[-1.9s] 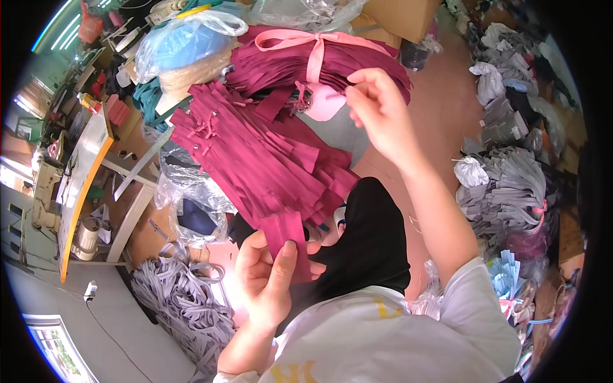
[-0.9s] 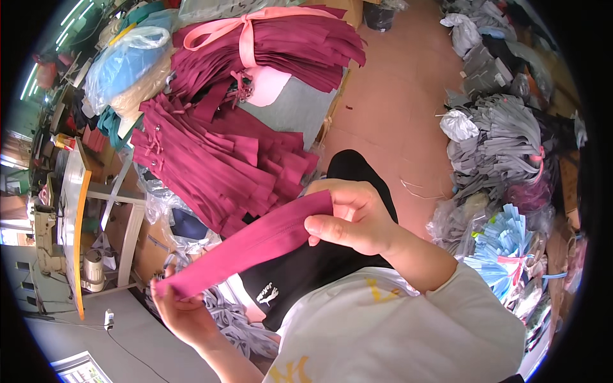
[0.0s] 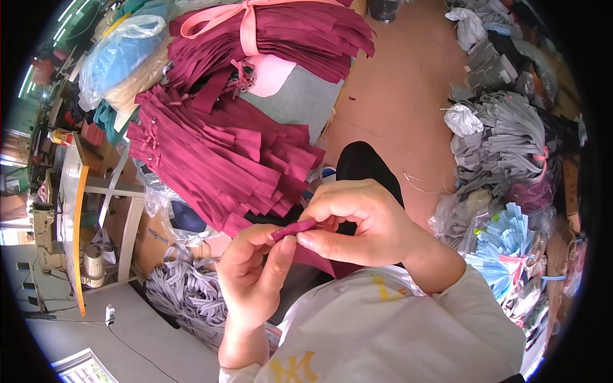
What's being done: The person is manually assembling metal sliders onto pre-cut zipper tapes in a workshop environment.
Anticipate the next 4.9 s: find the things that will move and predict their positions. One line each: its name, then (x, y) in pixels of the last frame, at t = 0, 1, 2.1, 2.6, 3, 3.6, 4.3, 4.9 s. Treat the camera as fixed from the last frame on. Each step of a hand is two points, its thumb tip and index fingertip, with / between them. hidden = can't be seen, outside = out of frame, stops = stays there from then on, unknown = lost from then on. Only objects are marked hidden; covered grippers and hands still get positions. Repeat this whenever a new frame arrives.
maroon zipper tape: (311, 257) (298, 258) (296, 258) (295, 259) (296, 255) (302, 254) (293, 248) (290, 247)
metal zipper slider with maroon pull: hidden (289, 226) (325, 220) (318, 218) (314, 221) (295, 236) (280, 227) (275, 229)
left hand: (287, 246)/(279, 230) (268, 241)/(279, 233) (280, 257)/(280, 245) (278, 258)/(277, 247) (280, 254)/(277, 241) (288, 256)/(281, 242) (280, 248)/(278, 234) (280, 244)/(266, 223)
right hand: (308, 243)/(307, 230) (296, 238)/(295, 225) (326, 228)/(304, 212) (329, 217)/(312, 213) (323, 231)/(298, 215) (311, 239)/(296, 227) (308, 247)/(300, 208) (298, 244)/(289, 227)

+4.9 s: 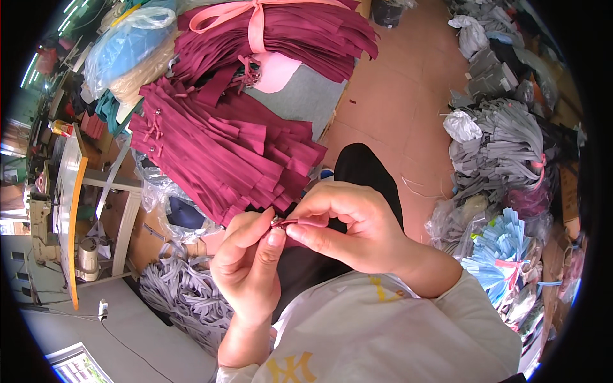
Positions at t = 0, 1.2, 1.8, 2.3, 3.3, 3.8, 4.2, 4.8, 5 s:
maroon zipper tape: (292, 239) (287, 232) (282, 236) (276, 232) (281, 250) (287, 251) (293, 235) (295, 263) (296, 262)
metal zipper slider with maroon pull: (278, 221) (283, 227) (266, 232) (263, 221) (275, 245) (286, 251) (288, 262) (283, 260) (284, 255)
left hand: (282, 237)/(269, 214) (279, 234)/(276, 216) (263, 246)/(260, 224) (261, 235)/(257, 211) (272, 244)/(266, 236) (275, 244)/(281, 244) (284, 267)/(273, 263) (292, 257)/(280, 255) (287, 254)/(274, 249)
right hand: (300, 237)/(291, 219) (296, 242)/(302, 228) (293, 241)/(291, 225) (291, 237)/(293, 225) (296, 239)/(295, 233) (304, 257)/(297, 239) (309, 254)/(302, 249) (301, 253)/(298, 247) (303, 254)/(303, 244)

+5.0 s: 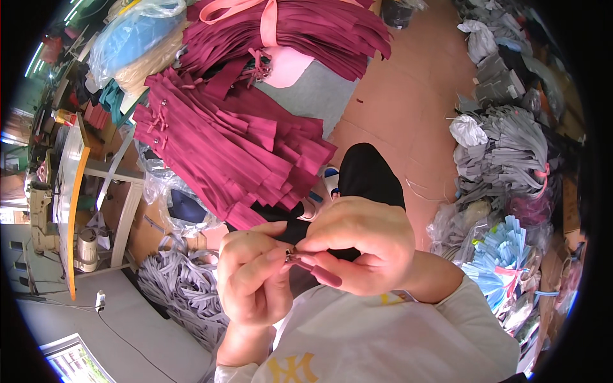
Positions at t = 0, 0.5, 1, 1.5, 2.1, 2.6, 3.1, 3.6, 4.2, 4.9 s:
maroon zipper tape: (303, 263) (304, 252) (295, 253) (297, 254) (302, 215) (295, 220) (297, 224) (295, 227) (295, 222) (298, 219)
metal zipper slider with maroon pull: (290, 256) (298, 247) (285, 234) (290, 236) (298, 253) (301, 251) (301, 254) (303, 253) (302, 244) (301, 237)
left hand: (293, 254)/(281, 250) (293, 243)/(292, 245) (268, 238)/(251, 206) (277, 240)/(240, 206) (286, 253)/(287, 239) (298, 259)/(287, 249) (303, 260)/(295, 255) (298, 258)/(298, 259) (300, 254)/(299, 253) (294, 246)/(284, 229)
right hand: (309, 255)/(310, 245) (310, 247)/(311, 238) (306, 232)/(294, 219) (306, 233)/(301, 225) (313, 249)/(307, 235) (323, 257)/(317, 241) (318, 258)/(318, 247) (315, 259)/(319, 240) (318, 246)/(325, 238) (316, 234)/(318, 228)

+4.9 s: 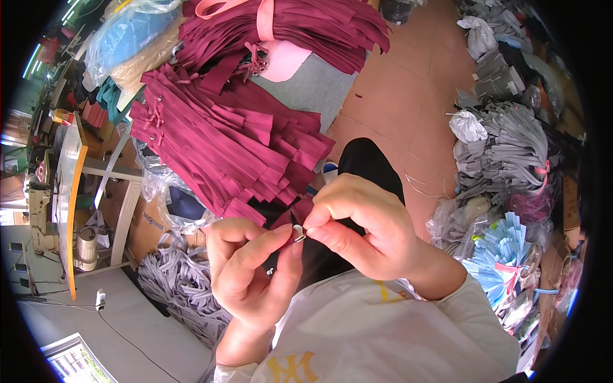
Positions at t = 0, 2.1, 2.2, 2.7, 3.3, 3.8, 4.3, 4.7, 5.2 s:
maroon zipper tape: (296, 214) (297, 234) (292, 233) (284, 232) (283, 229) (279, 226) (277, 224) (300, 232) (302, 232)
metal zipper slider with maroon pull: (299, 234) (312, 202) (314, 204) (309, 210) (305, 210) (301, 209) (297, 209) (303, 212) (299, 217)
left hand: (292, 243)/(281, 225) (301, 235)/(295, 226) (302, 237)/(294, 226) (299, 234)/(288, 227) (298, 229)/(287, 224) (294, 225)/(286, 219) (292, 227)/(285, 219) (285, 232)/(284, 220) (290, 232)/(284, 228)
right hand: (314, 231)/(316, 224) (326, 199)/(312, 190) (326, 199)/(312, 191) (325, 207)/(310, 198) (319, 211)/(309, 204) (317, 209)/(307, 203) (312, 224)/(299, 204) (312, 217)/(307, 197) (313, 217)/(307, 209)

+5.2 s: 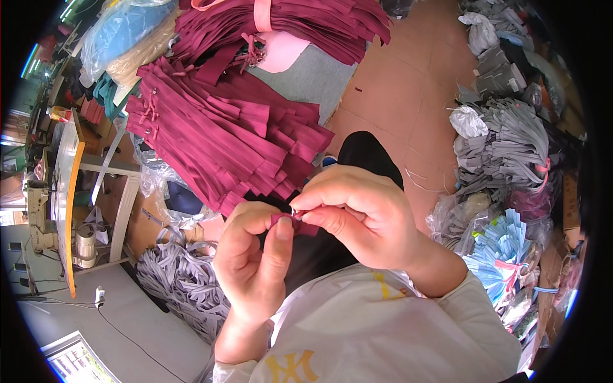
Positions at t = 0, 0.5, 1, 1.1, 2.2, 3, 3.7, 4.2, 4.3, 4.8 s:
metal zipper slider with maroon pull: (296, 211) (297, 216) (295, 219) (294, 219) (301, 250) (308, 250) (307, 258) (299, 243) (298, 240) (297, 233)
left hand: (287, 227)/(281, 223) (290, 230)/(285, 225) (288, 227)/(284, 225) (287, 226)/(283, 224) (292, 249)/(284, 241) (304, 258)/(296, 244) (305, 266)/(295, 261) (303, 255)/(290, 254) (300, 255)/(286, 248) (292, 246)/(288, 235)
right hand: (311, 211)/(305, 202) (312, 216)/(305, 208) (316, 213)/(302, 207) (315, 213)/(301, 207) (325, 247)/(327, 244) (325, 256)/(321, 230) (322, 259)/(321, 248) (318, 250)/(320, 238) (321, 246)/(316, 232) (309, 259)/(296, 213)

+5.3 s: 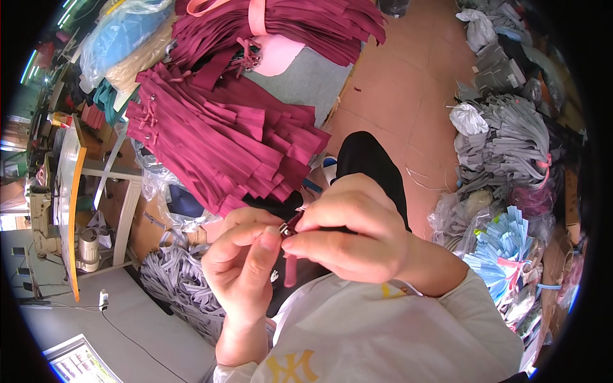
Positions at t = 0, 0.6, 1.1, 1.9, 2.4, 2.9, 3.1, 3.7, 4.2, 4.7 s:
maroon zipper tape: (295, 222) (274, 209) (283, 211) (245, 204) (187, 126) stops
metal zipper slider with maroon pull: (285, 230) (277, 224) (279, 202) (221, 194) (158, 96) stops
maroon zipper tape: hidden hidden hidden hidden hidden hidden hidden hidden (242, 195) (222, 245)
left hand: (269, 239)/(271, 230) (243, 201)/(251, 197) (235, 178)/(253, 172) (158, 159)/(170, 161) (122, 108)/(114, 103) (174, 81)/(165, 68) (174, 80)/(159, 68) (132, 99)/(128, 89) (187, 156)/(224, 125) (191, 233)/(211, 201)
right hand: (304, 246)/(298, 240) (290, 248)/(292, 236) (291, 206)/(282, 201) (278, 228)/(298, 227) (248, 172)/(238, 129) (263, 104)/(277, 103) (296, 22)/(292, 5) (290, 5)/(299, 1) (294, 241)/(288, 226) (261, 65)/(265, 59)

